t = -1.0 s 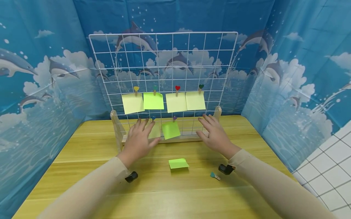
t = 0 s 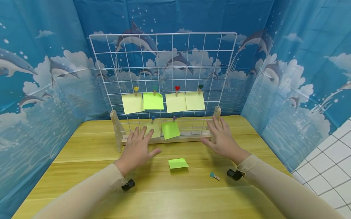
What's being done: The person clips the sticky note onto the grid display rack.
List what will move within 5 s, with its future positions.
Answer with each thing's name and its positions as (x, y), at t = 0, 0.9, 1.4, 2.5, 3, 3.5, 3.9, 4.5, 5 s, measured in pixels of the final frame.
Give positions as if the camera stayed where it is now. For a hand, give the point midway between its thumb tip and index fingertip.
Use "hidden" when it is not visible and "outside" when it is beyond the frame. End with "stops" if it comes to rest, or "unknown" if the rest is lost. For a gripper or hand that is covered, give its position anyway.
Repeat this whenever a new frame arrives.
left hand: (162, 139) (165, 147) (169, 153) (175, 160) (175, 164) (175, 167) (176, 166) (178, 166) (178, 165)
right hand: (210, 130) (214, 137) (215, 145) (211, 163) (213, 171) (216, 176) (217, 177) stops

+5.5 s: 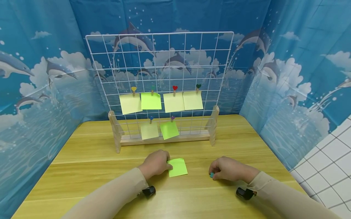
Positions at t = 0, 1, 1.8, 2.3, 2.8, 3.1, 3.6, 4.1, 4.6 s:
bright green sticky note: (178, 167) (178, 167) (180, 163) (183, 154) (185, 145) (186, 141) (186, 135) (187, 132) (187, 129)
wooden clip with light blue heart: (212, 175) (213, 172) (213, 169) stops
left hand: (176, 166) (176, 161) (181, 155) (184, 145) (185, 135) (185, 130) (186, 125) (187, 123) (187, 122)
right hand: (216, 177) (216, 174) (216, 170) stops

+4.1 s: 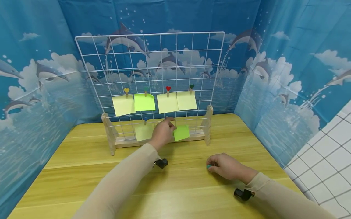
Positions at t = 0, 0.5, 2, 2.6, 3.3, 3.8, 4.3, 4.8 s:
wooden clip with light blue heart: (209, 167) (209, 168) (207, 156) (202, 142) (189, 124) (185, 120) stops
right hand: (213, 168) (212, 169) (210, 157) (206, 143) (195, 124) (191, 119) stops

